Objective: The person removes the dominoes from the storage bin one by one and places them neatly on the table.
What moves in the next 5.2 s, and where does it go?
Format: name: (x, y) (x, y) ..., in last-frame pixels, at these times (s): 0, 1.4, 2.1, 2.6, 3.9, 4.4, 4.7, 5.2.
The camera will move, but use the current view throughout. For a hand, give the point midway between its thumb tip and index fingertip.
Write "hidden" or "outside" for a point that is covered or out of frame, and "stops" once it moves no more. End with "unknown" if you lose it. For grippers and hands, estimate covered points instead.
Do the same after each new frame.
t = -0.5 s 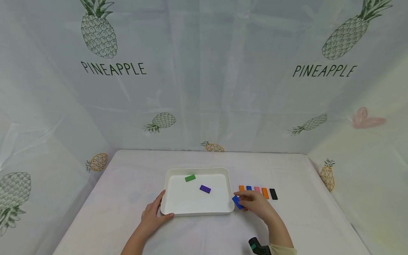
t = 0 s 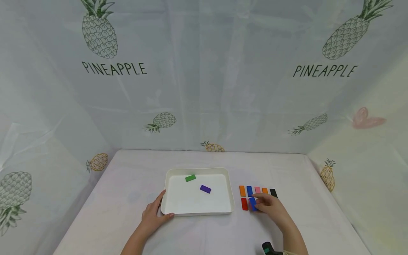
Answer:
right hand: (256, 204) (263, 209) (262, 208) (262, 206) (222, 196) (212, 191) (208, 190) (205, 196)

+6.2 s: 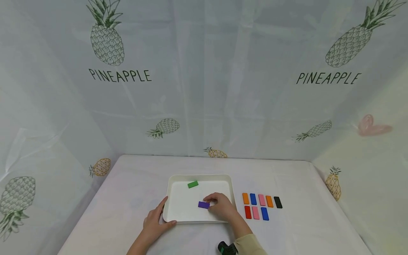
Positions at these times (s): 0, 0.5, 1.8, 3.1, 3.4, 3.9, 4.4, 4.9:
purple domino: (204, 205) (203, 209) (224, 200) (267, 208) (273, 211) stops
right hand: (207, 209) (209, 212) (226, 196) (273, 211) (279, 215) (283, 218) (279, 217) (279, 217)

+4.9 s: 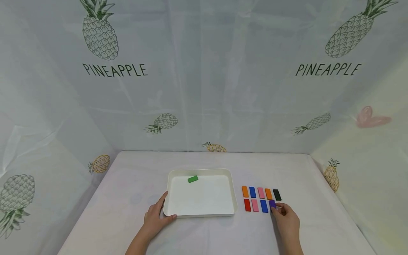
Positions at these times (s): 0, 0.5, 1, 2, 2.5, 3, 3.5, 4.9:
light green domino: (193, 178) (193, 178) (193, 178) (193, 178) (193, 178) (193, 178) (193, 178) (197, 191)
right hand: (278, 210) (278, 213) (278, 214) (243, 196) (212, 190) (196, 187) (189, 183) (192, 196)

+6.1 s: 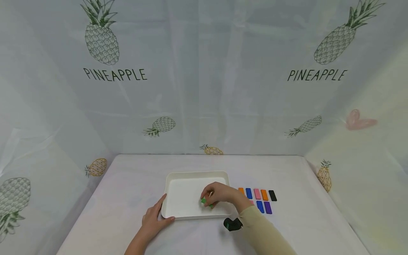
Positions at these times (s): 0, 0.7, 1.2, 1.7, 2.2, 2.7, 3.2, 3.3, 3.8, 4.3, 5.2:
light green domino: (205, 202) (225, 209) (241, 208) (255, 209) (267, 208) (276, 210) stops
right hand: (204, 206) (222, 211) (240, 211) (257, 216) (268, 212) (277, 213) (278, 212) stops

